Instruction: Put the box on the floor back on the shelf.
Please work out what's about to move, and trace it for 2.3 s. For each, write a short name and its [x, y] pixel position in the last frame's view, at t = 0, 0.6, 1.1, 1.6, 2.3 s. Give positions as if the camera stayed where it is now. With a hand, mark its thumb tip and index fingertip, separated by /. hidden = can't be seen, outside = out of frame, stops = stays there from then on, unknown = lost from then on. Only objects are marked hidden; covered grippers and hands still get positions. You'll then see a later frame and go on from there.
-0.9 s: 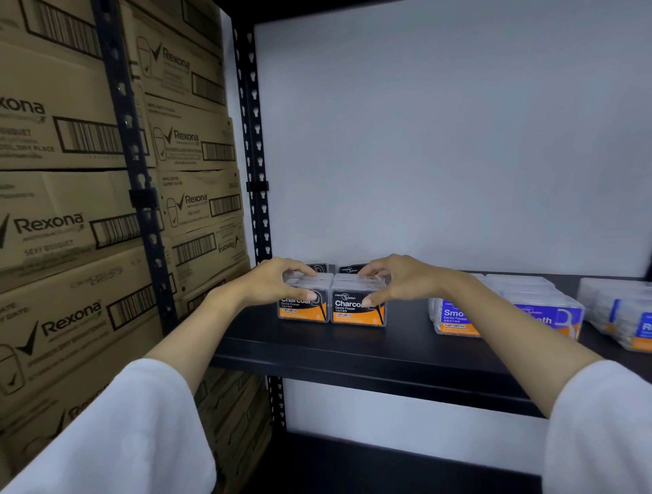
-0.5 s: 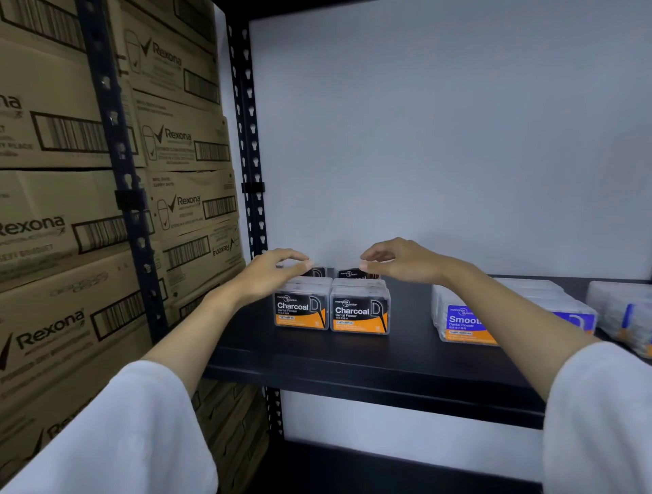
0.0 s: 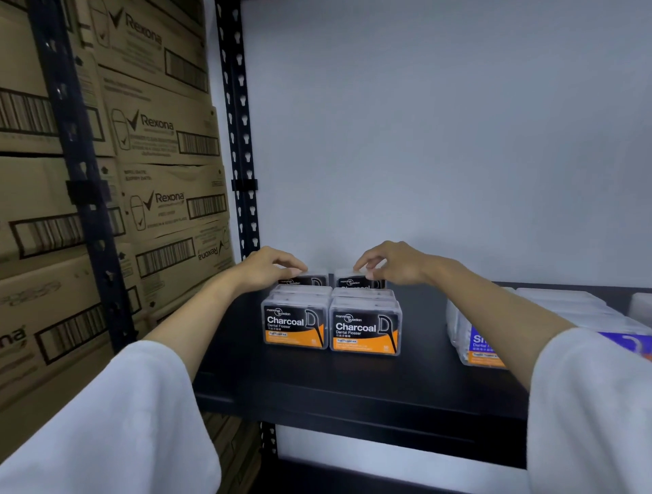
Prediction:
bunch of Charcoal floss boxes: [296, 319] [296, 319] [300, 319] [302, 319] [311, 319]
left hand: [298, 272]/[307, 271] [325, 298]/[325, 270] [317, 333]/[321, 281] [322, 327]/[324, 278] [330, 328]/[329, 279]
right hand: [367, 275]/[355, 271] [356, 292]/[354, 275] [356, 327]/[356, 278] [357, 327]/[359, 277] [365, 327]/[365, 277]

